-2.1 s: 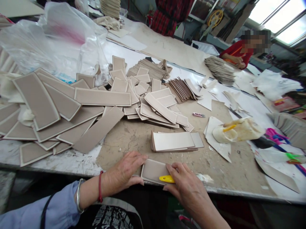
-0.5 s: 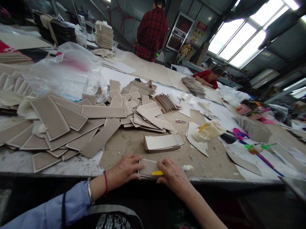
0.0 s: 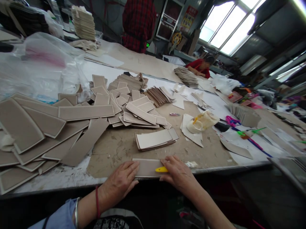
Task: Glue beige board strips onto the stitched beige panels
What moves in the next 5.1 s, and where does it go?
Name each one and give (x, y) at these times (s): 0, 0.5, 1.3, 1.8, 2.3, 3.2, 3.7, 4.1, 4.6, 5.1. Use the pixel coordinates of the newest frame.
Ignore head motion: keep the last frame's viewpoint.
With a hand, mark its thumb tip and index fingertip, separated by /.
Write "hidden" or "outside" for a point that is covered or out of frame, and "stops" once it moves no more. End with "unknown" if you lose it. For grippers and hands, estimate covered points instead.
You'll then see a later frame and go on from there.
yellow-handled glue brush: (174, 167) (175, 168) (179, 191) (174, 186) (182, 192) (199, 190) (185, 180) (182, 180) (181, 181) (176, 176)
stitched beige panel: (150, 169) (150, 168) (156, 167) (154, 167) (155, 167) (146, 187) (158, 179) (155, 181) (157, 185) (154, 179)
left hand: (135, 180)/(141, 168) (137, 183)/(144, 171) (137, 176)/(145, 171) (138, 176)/(146, 170) (136, 178)/(145, 170) (161, 184)/(160, 166) unknown
right hand: (162, 178)/(160, 163) (164, 175)/(161, 162) (172, 185)/(165, 173) (169, 180)/(162, 168) (176, 172)/(176, 180) (185, 178)/(182, 181) (180, 166)/(168, 178) (174, 167)/(161, 170) (171, 168)/(160, 168) (166, 165)/(158, 164)

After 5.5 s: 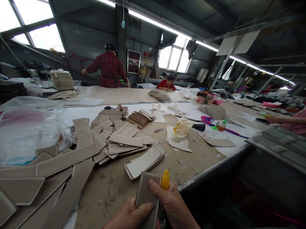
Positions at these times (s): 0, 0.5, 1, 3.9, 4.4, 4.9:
yellow-handled glue brush: (164, 190) (169, 179) (168, 178) (191, 129) (184, 128) (200, 142)
stitched beige panel: (147, 204) (153, 190) (150, 193) (108, 134) stops
plain beige board strip: (143, 162) (143, 162) (143, 162) hidden hidden (154, 189)
right hand: (151, 181)/(148, 188) (157, 168)/(157, 177) (161, 161)/(163, 170) (190, 124)/(190, 127) (183, 128)/(183, 129) (198, 138)/(201, 142)

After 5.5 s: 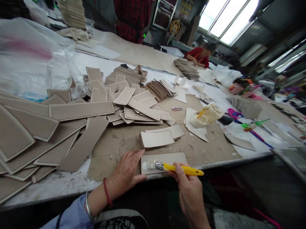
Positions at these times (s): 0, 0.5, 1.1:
yellow-handled glue brush: (174, 169) (203, 169) (174, 193)
right hand: (178, 164)/(177, 163) (202, 166)/(199, 165) (171, 192)/(168, 184)

